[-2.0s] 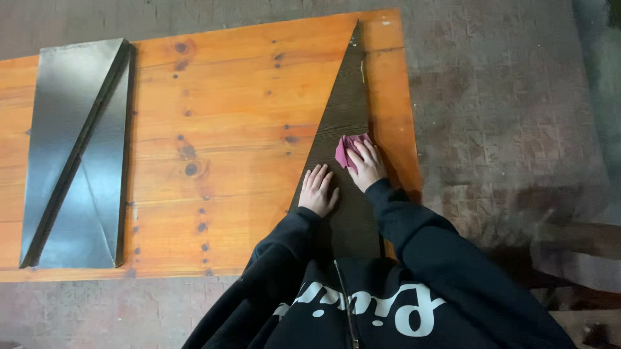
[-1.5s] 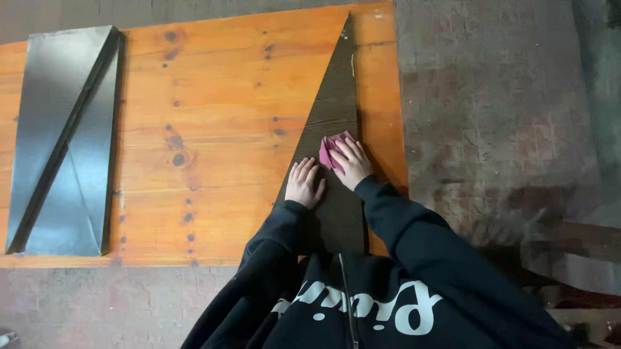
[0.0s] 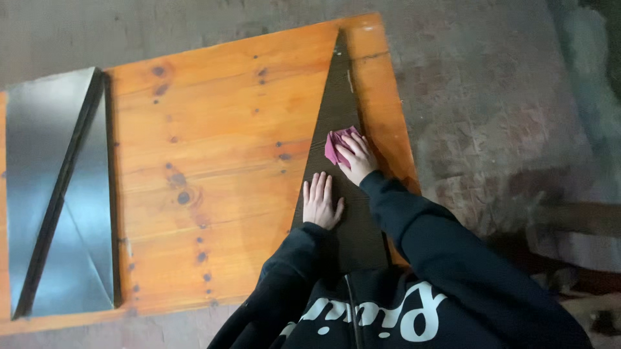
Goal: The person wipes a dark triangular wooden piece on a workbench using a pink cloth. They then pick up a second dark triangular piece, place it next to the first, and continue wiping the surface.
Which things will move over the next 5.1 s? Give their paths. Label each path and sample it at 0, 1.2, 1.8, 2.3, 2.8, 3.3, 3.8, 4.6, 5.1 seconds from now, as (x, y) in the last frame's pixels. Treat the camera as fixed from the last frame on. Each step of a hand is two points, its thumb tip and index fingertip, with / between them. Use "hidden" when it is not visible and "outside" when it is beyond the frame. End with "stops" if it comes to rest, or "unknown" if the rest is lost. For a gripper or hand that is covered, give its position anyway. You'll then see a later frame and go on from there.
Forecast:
pink cloth: (340, 143) (339, 143) (338, 146) (319, 149) (321, 136) (328, 138) (323, 142) (338, 136) (338, 131)
left hand: (342, 199)/(330, 175) (344, 193)/(333, 175) (344, 193)/(333, 176) (342, 192)/(332, 175) (343, 192)/(332, 175) (343, 192)/(333, 174) (343, 193)/(332, 175) (342, 193)/(332, 175) (345, 173)/(335, 154)
right hand: (338, 162)/(334, 145) (338, 162)/(333, 145) (338, 163)/(332, 146) (324, 165)/(314, 149) (324, 152)/(317, 135) (332, 157)/(322, 141) (328, 159)/(319, 143) (340, 152)/(334, 135) (339, 147)/(335, 130)

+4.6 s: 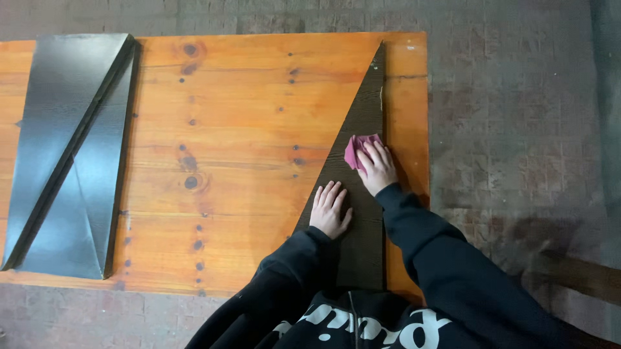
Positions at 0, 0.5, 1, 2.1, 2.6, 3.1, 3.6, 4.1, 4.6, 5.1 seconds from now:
pink cloth: (359, 150) (360, 146) (351, 131) (353, 138) (352, 128) (360, 121) (351, 131) (354, 112) (361, 114) (358, 118)
left hand: (352, 209)/(346, 190) (359, 189)/(353, 169) (360, 187)/(353, 169) (361, 188)/(354, 170) (361, 187)/(355, 170) (361, 187)/(354, 169) (361, 188)/(354, 170) (361, 187)/(354, 170) (361, 186)/(354, 169) (359, 154)/(349, 137)
right hand: (358, 166)/(355, 149) (358, 161)/(357, 143) (348, 144)/(348, 128) (352, 153)/(348, 137) (351, 144)/(350, 127) (355, 135)/(356, 119) (350, 149)/(347, 132) (350, 127)/(350, 111) (359, 132)/(355, 114) (358, 135)/(354, 117)

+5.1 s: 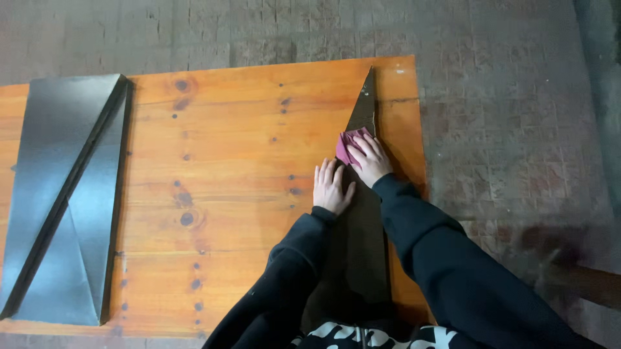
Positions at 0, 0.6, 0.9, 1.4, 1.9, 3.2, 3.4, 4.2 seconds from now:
pink cloth: (350, 144) (345, 141) (354, 133) (341, 132) (344, 118) (352, 100) (353, 85) (356, 90)
left hand: (354, 182)/(343, 165) (356, 184)/(346, 164) (356, 182)/(345, 163) (355, 183)/(345, 164) (355, 181)/(344, 163) (360, 150)/(347, 134) stops
right hand: (352, 161)/(347, 144) (345, 156)/(341, 140) (351, 147)/(348, 130) (340, 147)/(337, 132) (343, 132)/(341, 114) (349, 115)/(349, 98) (351, 98)/(351, 84) (352, 103)/(355, 87)

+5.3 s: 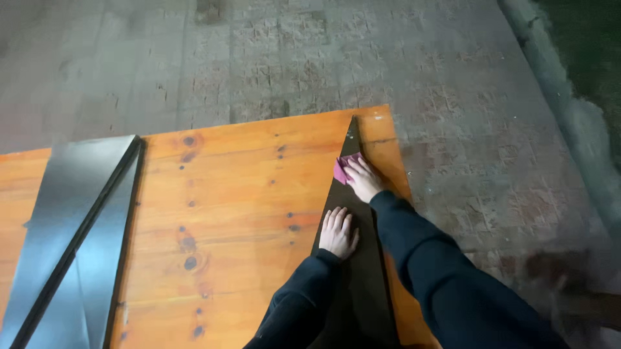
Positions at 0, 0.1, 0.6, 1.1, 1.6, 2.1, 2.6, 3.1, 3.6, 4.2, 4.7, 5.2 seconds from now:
pink cloth: (345, 168) (347, 171) (360, 209) (383, 266) (424, 299) (410, 316) (406, 315) (410, 325) (438, 334) stops
left hand: (358, 229)/(351, 214) (358, 236)/(351, 221) (358, 282)/(351, 269) (372, 305)/(365, 288) (414, 339)/(408, 320) outside/(414, 339) outside/(411, 338) outside/(381, 336) outside/(301, 332) outside/(235, 338) (238, 346)/(225, 329) (207, 339)/(195, 323)
right hand: (345, 182)/(342, 168) (346, 183)/(342, 171) (363, 226)/(360, 211) (392, 291)/(390, 272) (441, 331)/(442, 314) outside/(427, 344) outside/(418, 341) outside/(413, 340) outside/(343, 337) outside/(280, 331) (260, 335)/(262, 314) (232, 320)/(237, 301)

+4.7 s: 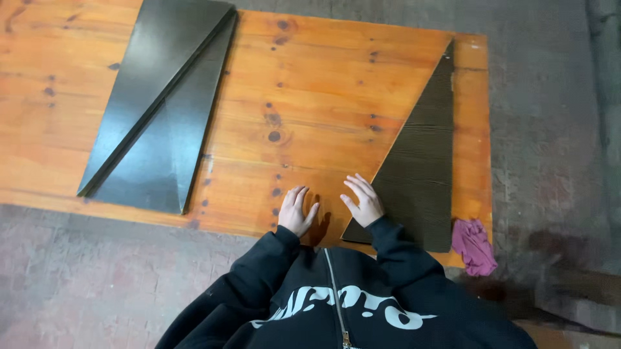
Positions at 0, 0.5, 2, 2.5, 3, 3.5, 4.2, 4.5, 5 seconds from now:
dark triangular wooden piece: (155, 60) (155, 60) (155, 60) (155, 60) (155, 60) (155, 60) (164, 63) (171, 66) (178, 69)
left hand: (318, 202)/(308, 188) (289, 192)/(281, 177) (174, 161)/(166, 146) (127, 152)/(117, 139) (105, 149)/(97, 125) (112, 153)/(106, 131) (102, 155)/(96, 138) (106, 132)/(100, 118) (114, 107)/(127, 122)
right hand: (340, 196)/(343, 182) (317, 180)/(321, 168) (208, 164)/(213, 153) (170, 155)/(177, 144) (120, 154)/(131, 142) (112, 149)/(124, 140) (158, 97)/(177, 114) (162, 101)/(180, 119) (156, 105)/(174, 124)

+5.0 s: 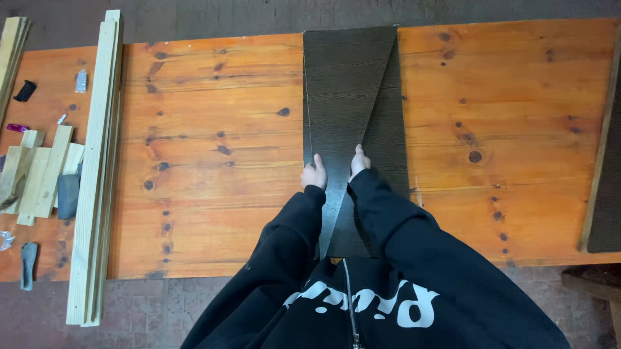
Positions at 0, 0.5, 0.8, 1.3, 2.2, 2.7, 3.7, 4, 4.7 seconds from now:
dark triangular wooden piece: (342, 100) (350, 70) (375, 71) (433, 64) (487, 58) (514, 65) (572, 65) (568, 60) (565, 63)
left hand: (319, 153)/(313, 165) (319, 149)/(316, 159) (340, 149)/(340, 161) (412, 163)/(413, 177) (474, 155)/(446, 159) (527, 157)/(513, 159) (581, 148)/(568, 161) (585, 140)/(568, 156) (575, 132)/(557, 148)
right hand: (358, 143)/(361, 158) (363, 139)/(367, 149) (393, 138)/(390, 145) (477, 139)/(462, 144) (534, 143)/(509, 151) (579, 148)/(551, 157) outside outside/(620, 143) outside

